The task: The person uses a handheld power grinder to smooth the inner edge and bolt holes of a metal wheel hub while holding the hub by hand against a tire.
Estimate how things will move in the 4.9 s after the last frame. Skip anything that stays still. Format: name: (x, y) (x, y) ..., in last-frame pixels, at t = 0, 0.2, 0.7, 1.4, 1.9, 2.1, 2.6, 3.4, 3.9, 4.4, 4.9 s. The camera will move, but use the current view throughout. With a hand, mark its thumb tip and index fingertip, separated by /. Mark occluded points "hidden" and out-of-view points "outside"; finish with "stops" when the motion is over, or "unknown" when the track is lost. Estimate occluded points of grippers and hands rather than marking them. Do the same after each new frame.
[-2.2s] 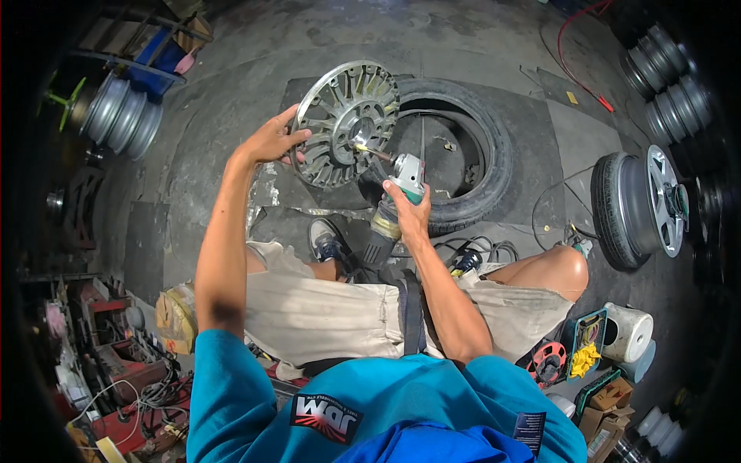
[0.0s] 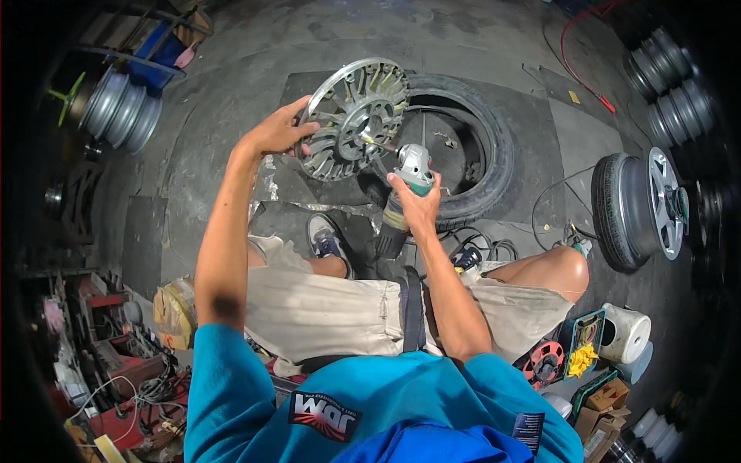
green and silver handheld power grinder: (406, 192) (412, 189) (406, 191) (415, 194) (420, 193) (417, 193) (401, 206) (415, 212) (401, 205) (412, 203) (396, 199)
left hand: (318, 126)/(322, 104) (320, 129)/(324, 107) (322, 129)/(325, 106) (316, 128)/(317, 106) (318, 128)/(322, 106) (312, 128)/(315, 106) (310, 129)/(313, 106) (346, 76)/(336, 66) (357, 68)/(349, 61) (349, 68)/(339, 61) (351, 69)/(340, 61)
right hand: (391, 178)/(420, 170) (394, 174)/(426, 168) (391, 173)/(424, 168) (396, 178)/(431, 174) (406, 175)/(435, 173) (403, 177)/(435, 176) (401, 186)/(405, 189) (403, 195)/(429, 192) (386, 190)/(414, 185) (394, 188)/(425, 183) (374, 191)/(415, 171)

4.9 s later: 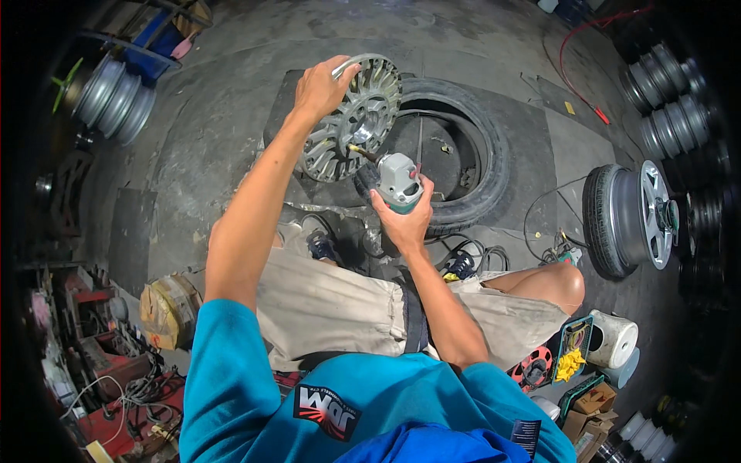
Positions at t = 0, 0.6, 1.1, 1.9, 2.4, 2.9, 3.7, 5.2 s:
green and silver handheld power grinder: (396, 201) (406, 204) (411, 195) (419, 204) (406, 193) (402, 189) (424, 202) (420, 193)
left hand: (358, 67)/(346, 58) (349, 68)/(338, 61) (361, 71)/(351, 62) (352, 67)/(342, 60) (350, 68)/(340, 61) (352, 71)/(343, 63) (352, 81)/(342, 76) (357, 71)/(345, 71)
right hand: (375, 193)/(415, 174) (384, 195)/(423, 178) (392, 182)/(428, 175) (404, 189)/(434, 186) (385, 187)/(422, 169) (381, 180)/(419, 165) (407, 188)/(438, 182) (404, 179)/(434, 177)

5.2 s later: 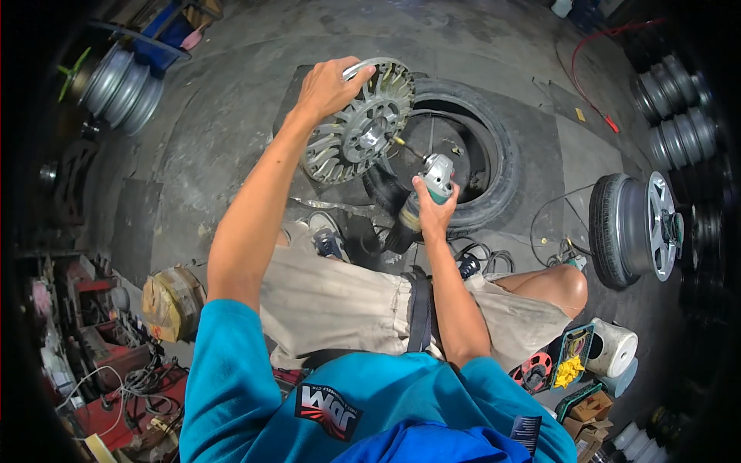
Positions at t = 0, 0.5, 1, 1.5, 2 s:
green and silver handheld power grinder: (428, 194) (425, 194) (423, 198) (418, 202) (414, 203)
right hand: (413, 180)/(442, 179) (412, 180)/(442, 178) (410, 183)/(438, 180) (406, 188)/(433, 184) (403, 190)/(428, 186)

